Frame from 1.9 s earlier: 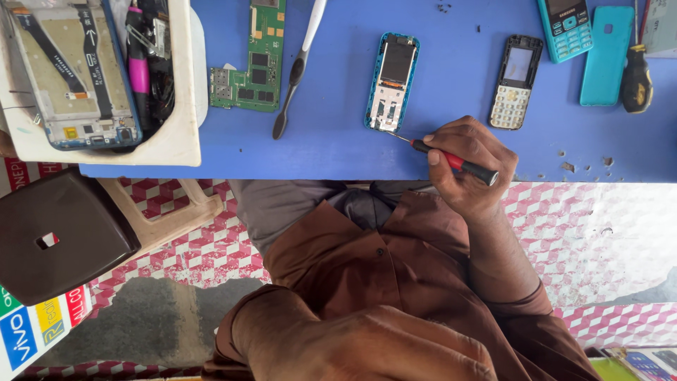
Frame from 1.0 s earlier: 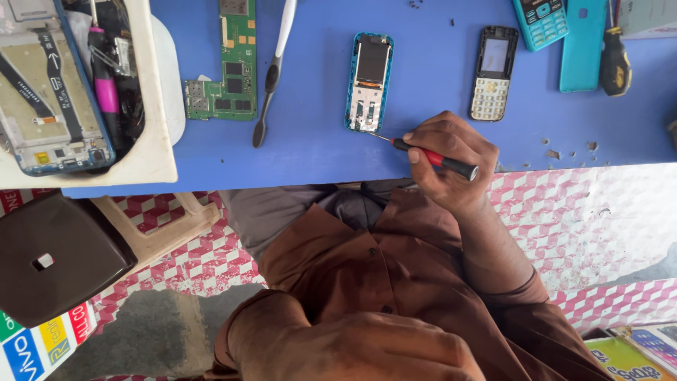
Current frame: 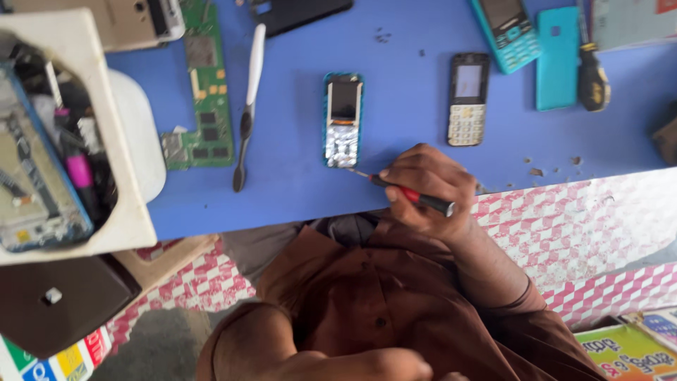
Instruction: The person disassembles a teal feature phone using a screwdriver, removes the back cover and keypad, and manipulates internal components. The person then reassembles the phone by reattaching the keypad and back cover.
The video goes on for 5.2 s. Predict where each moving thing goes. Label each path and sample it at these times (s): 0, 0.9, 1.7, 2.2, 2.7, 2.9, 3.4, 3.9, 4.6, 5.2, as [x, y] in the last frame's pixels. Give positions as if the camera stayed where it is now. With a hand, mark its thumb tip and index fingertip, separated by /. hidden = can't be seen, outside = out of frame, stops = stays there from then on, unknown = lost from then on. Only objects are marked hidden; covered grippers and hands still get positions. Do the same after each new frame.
opened teal feature phone body: [343, 121] [343, 121] [350, 121] [349, 120] [351, 121] [352, 121] [356, 123] [361, 122] stops
red and black precision screwdriver: [403, 192] [404, 202] [389, 227] [379, 219] [380, 216] [380, 216] [377, 226] [416, 222] [405, 216] [390, 218]
left hand: outside [360, 208]/[340, 172] [357, 181]/[338, 134] [345, 171]/[338, 131] [345, 172]/[339, 132] [347, 171]/[339, 131] [349, 174]/[341, 133] stops
right hand: [384, 183]/[389, 176] [387, 189]/[393, 183] [373, 212]/[374, 207] [367, 222]/[361, 216] [363, 216]/[356, 214] [361, 215]/[354, 215] [369, 224]/[363, 221] [400, 213]/[399, 202] [389, 208]/[384, 207] [374, 224]/[366, 206]

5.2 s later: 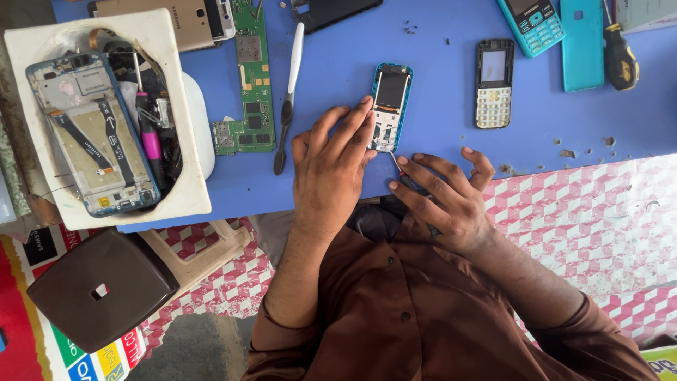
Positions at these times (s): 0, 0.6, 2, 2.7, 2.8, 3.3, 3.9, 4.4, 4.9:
opened teal feature phone body: [388, 108] [405, 119] [404, 132] [402, 132] [402, 132] [402, 133] [403, 130] [405, 136] [400, 137]
red and black precision screwdriver: [417, 194] [408, 199] [458, 185] [458, 184] [460, 184] [456, 188] [444, 185] [450, 199] [450, 192]
left hand: [376, 153]/[371, 112] [374, 160]/[383, 120] [382, 167]/[380, 115] [380, 168]/[379, 118] [380, 168]/[379, 119] [379, 168]/[382, 121] [378, 169]/[383, 121] [379, 165]/[385, 116] [395, 164]/[389, 119]
right hand: [401, 201]/[393, 183] [398, 207]/[392, 188] [453, 185]/[447, 178] [452, 182]/[447, 176] [453, 182]/[447, 176] [445, 182]/[435, 176] [433, 200]/[417, 183] [444, 198]/[436, 183] [439, 198]/[428, 185]

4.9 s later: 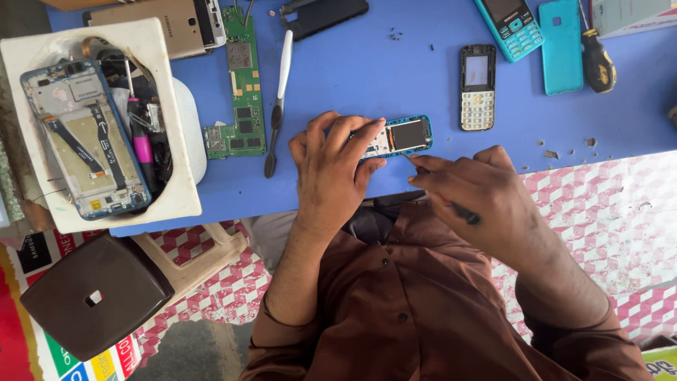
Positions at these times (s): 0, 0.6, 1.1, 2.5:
red and black precision screwdriver: [440, 190] [425, 197] [421, 197] [445, 192]
right hand: [430, 197]/[418, 184] [408, 212]/[401, 192] [406, 195]/[399, 193] [438, 194]/[425, 186]

